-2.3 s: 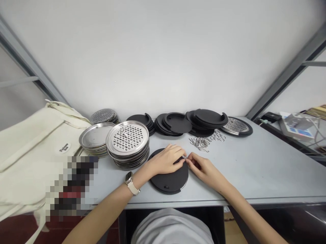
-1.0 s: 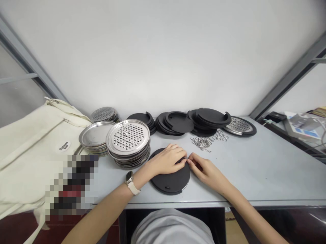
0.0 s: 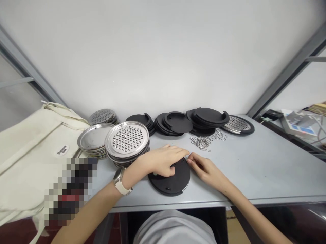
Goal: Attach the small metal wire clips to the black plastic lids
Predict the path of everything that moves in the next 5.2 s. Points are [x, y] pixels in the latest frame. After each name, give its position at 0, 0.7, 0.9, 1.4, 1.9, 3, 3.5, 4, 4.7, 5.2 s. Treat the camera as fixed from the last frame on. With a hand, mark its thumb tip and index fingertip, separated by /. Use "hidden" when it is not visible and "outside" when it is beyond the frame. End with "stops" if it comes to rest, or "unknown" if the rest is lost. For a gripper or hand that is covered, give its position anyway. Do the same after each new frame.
round black plastic lid with green sticker: [169, 173] [171, 174] [172, 174] [176, 176] [175, 179] [175, 178] stops
left hand: [175, 168]/[191, 158] [173, 165]/[187, 159] [176, 167]/[186, 159] [181, 169]/[191, 158] [179, 171]/[185, 162] [183, 173]/[187, 152] [185, 172]/[188, 149] [184, 172]/[187, 152] stops
right hand: [189, 161]/[193, 168] [189, 159]/[194, 167] [189, 159]/[194, 166] [193, 161]/[199, 167] [189, 162]/[195, 167] [188, 159]/[194, 161] [191, 160]/[195, 162] [190, 160]/[195, 163] [187, 154]/[190, 163] [186, 154]/[189, 161]

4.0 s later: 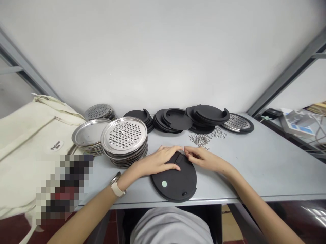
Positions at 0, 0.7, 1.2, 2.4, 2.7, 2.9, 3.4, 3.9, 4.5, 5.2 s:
small metal wire clip: [182, 151] [183, 152] [183, 151] [182, 150] [182, 150] [183, 151] [183, 150] [183, 151] [187, 152] [185, 157]
left hand: [182, 169]/[186, 149] [182, 170]/[187, 150] [183, 168]/[188, 150] [183, 168]/[188, 148] [183, 168]/[188, 148] [183, 167]/[188, 149] [183, 168]/[188, 148] [183, 169]/[188, 149] [192, 179]/[193, 155] [184, 181]/[191, 161]
right hand: [188, 157]/[194, 160] [186, 152]/[188, 160] [185, 151]/[188, 158] [185, 151]/[179, 153] [185, 151]/[182, 156] [186, 151]/[184, 158] [186, 151]/[182, 158] [186, 152]/[184, 159] [186, 155]/[187, 162] [187, 160]/[190, 164]

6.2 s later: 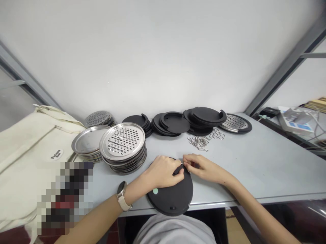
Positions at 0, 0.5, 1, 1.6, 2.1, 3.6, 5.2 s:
round black plastic lid with green sticker: [170, 186] [169, 188] [168, 188] [168, 187] [168, 187] [165, 183] [164, 182]
left hand: [182, 170]/[177, 170] [181, 172]/[174, 174] [182, 173]/[174, 174] [182, 173]/[174, 174] [182, 173]/[175, 174] [181, 173]/[170, 172] unknown

